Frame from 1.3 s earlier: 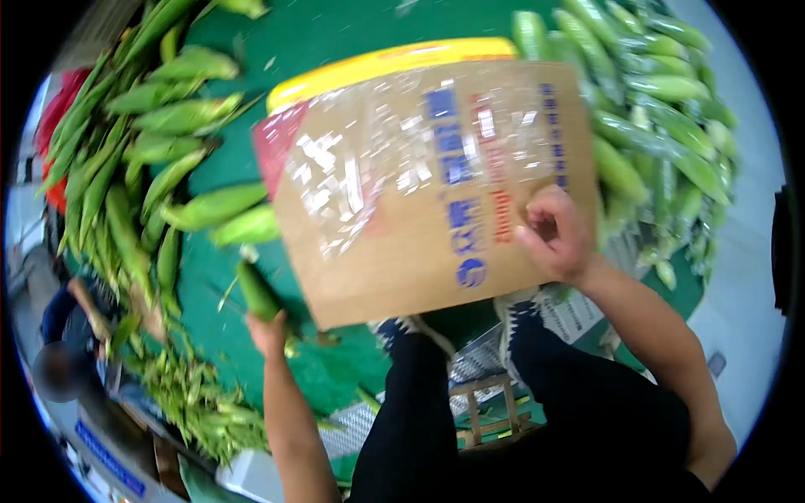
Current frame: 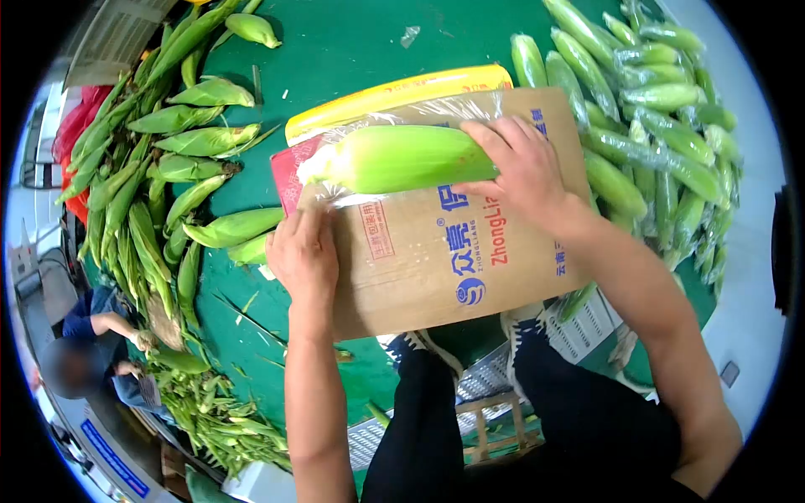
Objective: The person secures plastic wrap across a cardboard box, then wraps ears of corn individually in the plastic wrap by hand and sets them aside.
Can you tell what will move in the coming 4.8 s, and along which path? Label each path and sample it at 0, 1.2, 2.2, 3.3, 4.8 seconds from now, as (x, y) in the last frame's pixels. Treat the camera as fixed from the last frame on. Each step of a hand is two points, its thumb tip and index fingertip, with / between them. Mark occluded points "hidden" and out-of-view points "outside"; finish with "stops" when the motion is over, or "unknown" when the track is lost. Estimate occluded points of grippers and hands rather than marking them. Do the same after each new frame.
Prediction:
ear of corn in green husk: (405, 158) (398, 195) (489, 277) (405, 373) (649, 71)
ear of corn in green husk: hidden (245, 321) (245, 321) (245, 321) (419, 183)
clear plastic wrap sheet: (402, 132) (445, 138) (515, 135) (358, 230) (465, 120)
left hand: (329, 224)/(321, 212) (413, 229)/(417, 150) (451, 318)/(457, 266) (302, 384)/(302, 351) (414, 211)/(409, 152)
right hand: (461, 187)/(466, 127) (458, 224)/(445, 170) (414, 230)/(375, 188) (447, 435)/(398, 351) (457, 201)/(452, 140)

